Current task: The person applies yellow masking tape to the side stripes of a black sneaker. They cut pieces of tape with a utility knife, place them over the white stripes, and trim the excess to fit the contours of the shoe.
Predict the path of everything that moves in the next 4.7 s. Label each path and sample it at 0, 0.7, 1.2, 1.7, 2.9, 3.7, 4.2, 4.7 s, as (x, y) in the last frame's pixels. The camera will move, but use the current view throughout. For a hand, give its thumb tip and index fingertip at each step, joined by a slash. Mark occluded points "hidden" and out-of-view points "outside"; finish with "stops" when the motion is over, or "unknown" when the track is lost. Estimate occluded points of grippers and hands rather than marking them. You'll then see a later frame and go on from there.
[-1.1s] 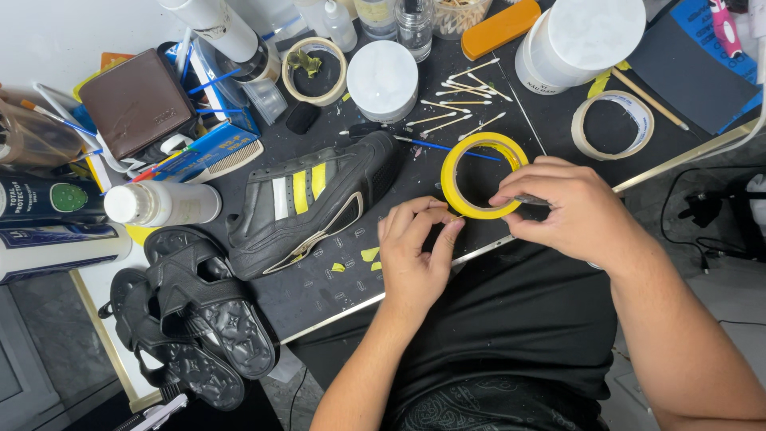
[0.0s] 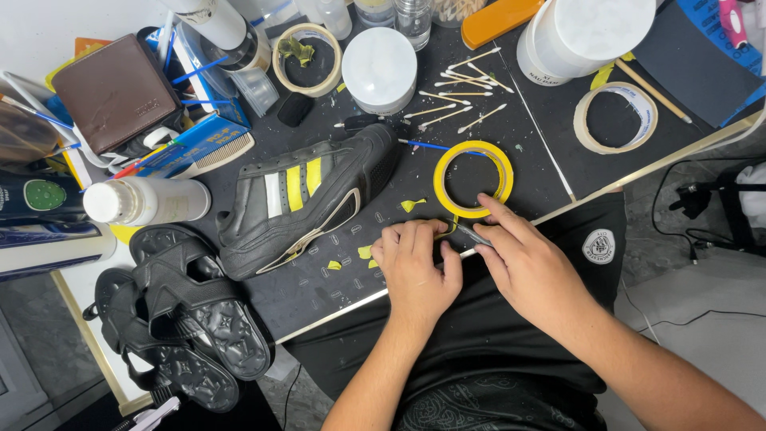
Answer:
black sneaker with side stripes: (309, 198) (309, 198) (309, 198) (309, 198) (329, 205) (337, 211) stops
yellow masking tape roll: (474, 180) (470, 182) (464, 184) (447, 176) stops
gray and red utility knife: (478, 237) (467, 242) (474, 247) (557, 169) stops
small piece of yellow tape: hidden hidden (412, 231) (345, 254) (283, 226) (304, 235) stops
left hand: (446, 245)/(443, 229) (451, 240)/(445, 237) (412, 235)/(405, 230) (358, 259)/(352, 254) (347, 232)/(285, 184) (325, 240)/(299, 221) (329, 238)/(301, 223) (338, 231)/(307, 225)
right hand: (480, 251)/(479, 229) (476, 257)/(474, 234) (478, 260)/(473, 236) (448, 201)/(435, 170) (323, 213)/(320, 202) (349, 223)/(349, 217) (352, 223)/(351, 219) (350, 227)/(344, 219)

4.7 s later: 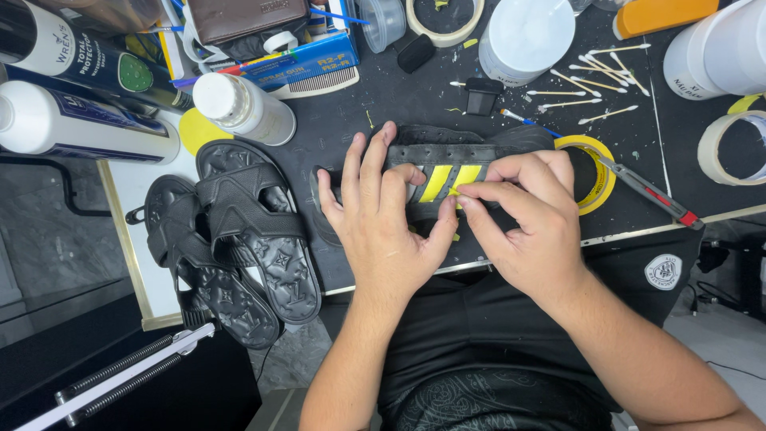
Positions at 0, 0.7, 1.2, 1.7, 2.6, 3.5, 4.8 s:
black sneaker with side stripes: (437, 180) (437, 181) (431, 181) (434, 181) (431, 177) (443, 181) (410, 174)
small piece of yellow tape: (455, 195) (459, 196) (457, 189) (461, 196) (461, 196) (461, 196) (435, 190)
left hand: (447, 201)/(419, 186) (453, 199)/(417, 187) (456, 196)/(447, 164) (430, 199)/(437, 154) (453, 195)/(467, 136) (424, 182)/(421, 154) (436, 214)/(430, 200)
right hand: (466, 201)/(467, 190) (491, 189)/(480, 161) (486, 183)/(475, 151) (482, 178)/(474, 149) (481, 181)/(489, 153) (491, 206)/(484, 192) (443, 190)/(449, 176)

